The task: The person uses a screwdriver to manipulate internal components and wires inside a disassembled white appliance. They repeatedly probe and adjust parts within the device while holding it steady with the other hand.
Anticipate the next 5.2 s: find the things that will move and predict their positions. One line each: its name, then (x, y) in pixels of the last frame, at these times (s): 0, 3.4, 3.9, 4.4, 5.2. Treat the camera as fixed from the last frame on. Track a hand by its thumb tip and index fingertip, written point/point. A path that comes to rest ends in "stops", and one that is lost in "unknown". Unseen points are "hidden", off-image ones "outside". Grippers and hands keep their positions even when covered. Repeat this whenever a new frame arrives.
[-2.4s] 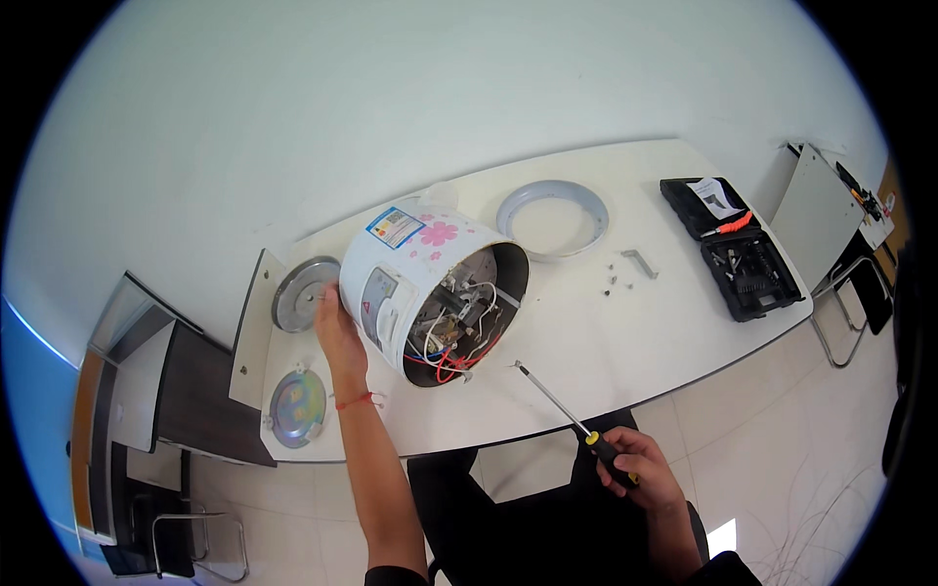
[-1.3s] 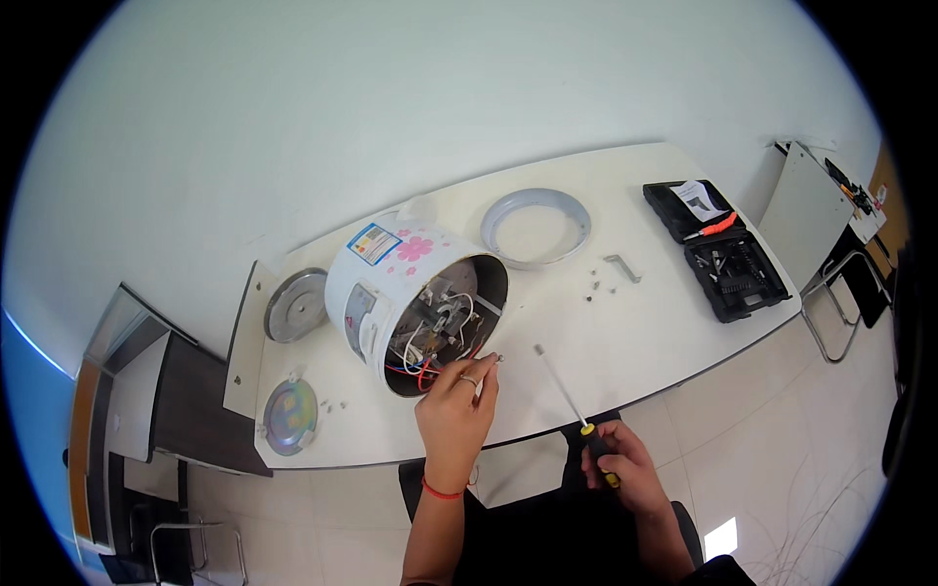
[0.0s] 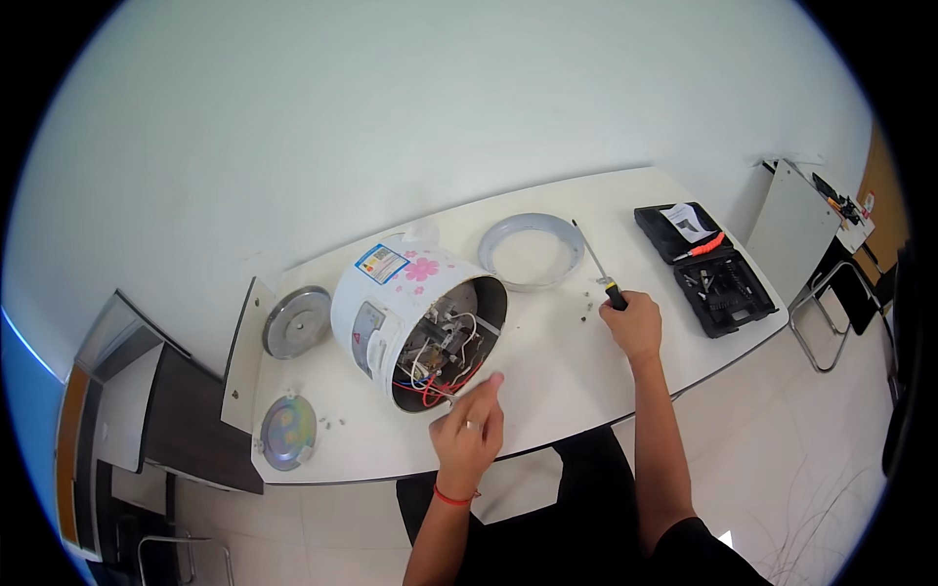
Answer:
black and yellow screwdriver: (605, 278) (475, 444) stops
white floral rice cooker: (418, 322) hidden hidden (404, 337) (410, 336)
right hand: (605, 309)/(611, 311) (497, 475)/(501, 459) (499, 482)/(492, 447) (486, 474)/(485, 463) (496, 480)/(493, 448)

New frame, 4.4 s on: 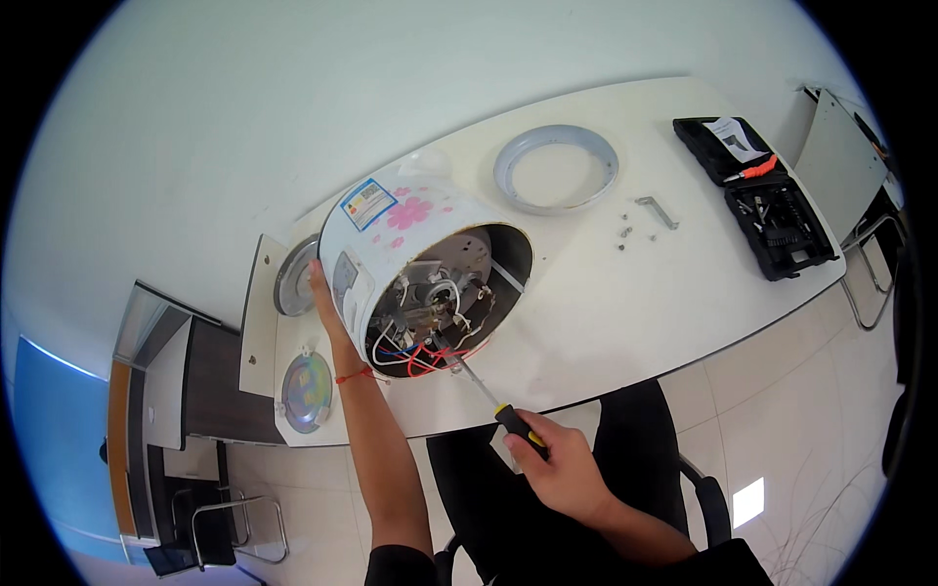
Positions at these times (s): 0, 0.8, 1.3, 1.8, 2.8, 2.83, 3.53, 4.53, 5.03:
black and yellow screwdriver: (497, 406) (497, 405) (513, 392) (516, 382) stops
right hand: (509, 438)/(511, 421) (519, 446)/(518, 406) (541, 428)/(532, 399) (559, 410)/(545, 382) (566, 408)/(582, 383) (567, 408)/(583, 383) (561, 415)/(612, 359) (556, 425)/(582, 380) (568, 413)/(590, 380)

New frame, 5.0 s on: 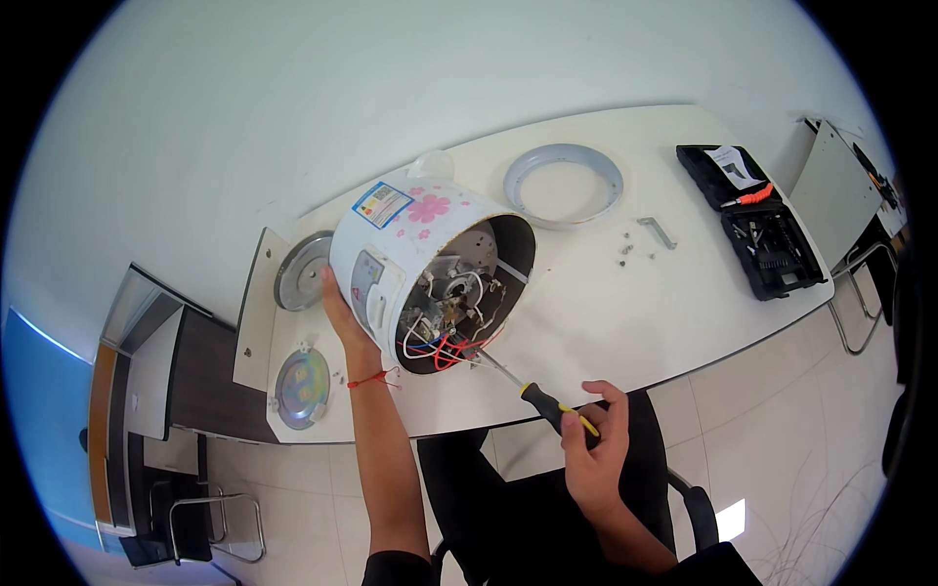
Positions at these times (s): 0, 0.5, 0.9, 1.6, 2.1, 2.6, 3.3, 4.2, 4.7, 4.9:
black and yellow screwdriver: (522, 387) (522, 386) (523, 386) (531, 392) (562, 392) (598, 394) (611, 376) (674, 337) (684, 335) (706, 339)
bent metal bracket: (471, 356) (471, 356) (471, 356) (476, 356) (483, 354) (501, 351) (532, 326) (604, 267) (583, 244) (583, 244)
small dark screw: hidden hidden hidden hidden (485, 334) (519, 344) (536, 310) (625, 264) (630, 273) (636, 272)
left hand: (319, 268)/(354, 243) (320, 268)/(354, 243) (319, 269)/(352, 242) (319, 272)/(348, 249) (300, 294)/(309, 282) outside outside (608, 311)/(596, 284) (619, 276)/(627, 268) (623, 281)/(629, 276)
right hand: (565, 419)/(587, 388) (566, 414)/(598, 375) (563, 417)/(574, 387) (573, 415)/(573, 406) (609, 407)/(605, 405) (651, 403)/(643, 405) (669, 387)/(651, 386) (716, 364)/(700, 357) (729, 357)/(714, 350) (752, 359)/(734, 353)

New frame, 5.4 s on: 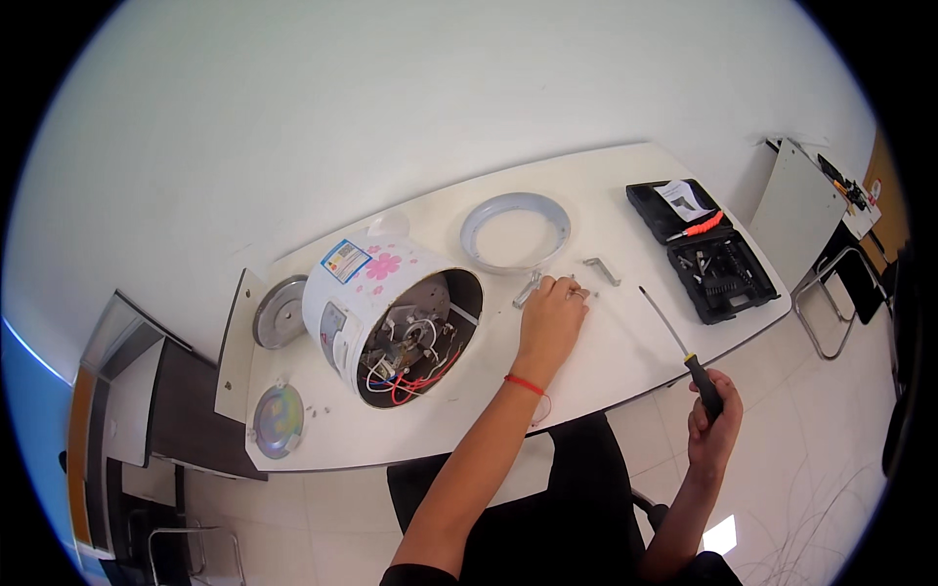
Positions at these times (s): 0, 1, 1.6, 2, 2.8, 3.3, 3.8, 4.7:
black and yellow screwdriver: (686, 356) (489, 434) (459, 427) (448, 423) (447, 429) (455, 421) (459, 415) (478, 389)
left hand: (583, 308)/(586, 295) (292, 310)/(319, 288) (295, 289)/(329, 273) (294, 293)/(328, 277) (295, 295)/(328, 279) (298, 294)/(332, 279) (297, 293)/(328, 284) (300, 295)/(329, 291)
right hand: (724, 380)/(709, 371) (523, 469)/(526, 444) (490, 472)/(495, 443) (479, 467)/(485, 438) (491, 456)/(466, 429) (486, 441)/(461, 438) (482, 427)/(465, 457) (483, 409)/(512, 434)

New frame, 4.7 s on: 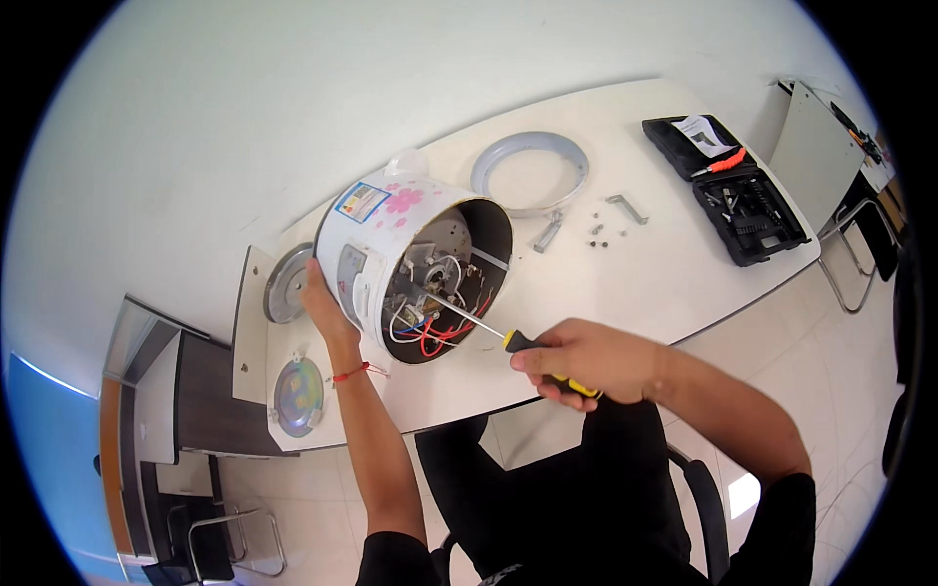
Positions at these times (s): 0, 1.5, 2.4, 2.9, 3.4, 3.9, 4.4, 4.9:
black and yellow screwdriver: (506, 338) (520, 297) (492, 329) (480, 348) (464, 370) stops
right hand: (513, 361)/(547, 386) (538, 323)/(557, 314) (528, 373)/(544, 337) (517, 409)/(521, 362) (491, 431)/(507, 397) (498, 424)/(523, 383) (499, 454)/(520, 384) (494, 442)/(522, 388)

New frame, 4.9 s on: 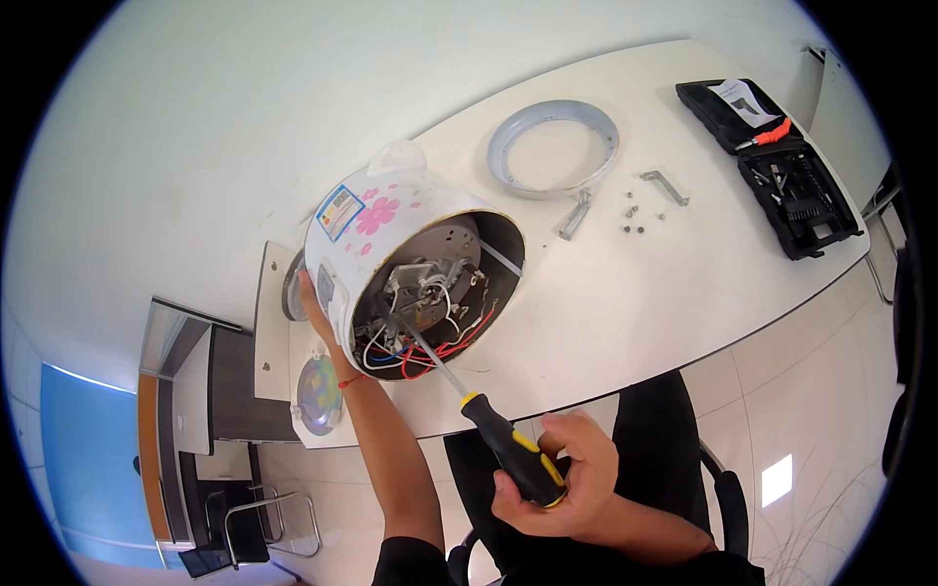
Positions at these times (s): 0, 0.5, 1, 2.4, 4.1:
black and yellow screwdriver: (469, 398) (469, 400) (474, 395) (486, 390) (499, 389)
right hand: (497, 473)/(530, 418) (501, 468)/(520, 419) (500, 463)/(524, 418) (522, 448)/(539, 400) (542, 438)/(549, 404)

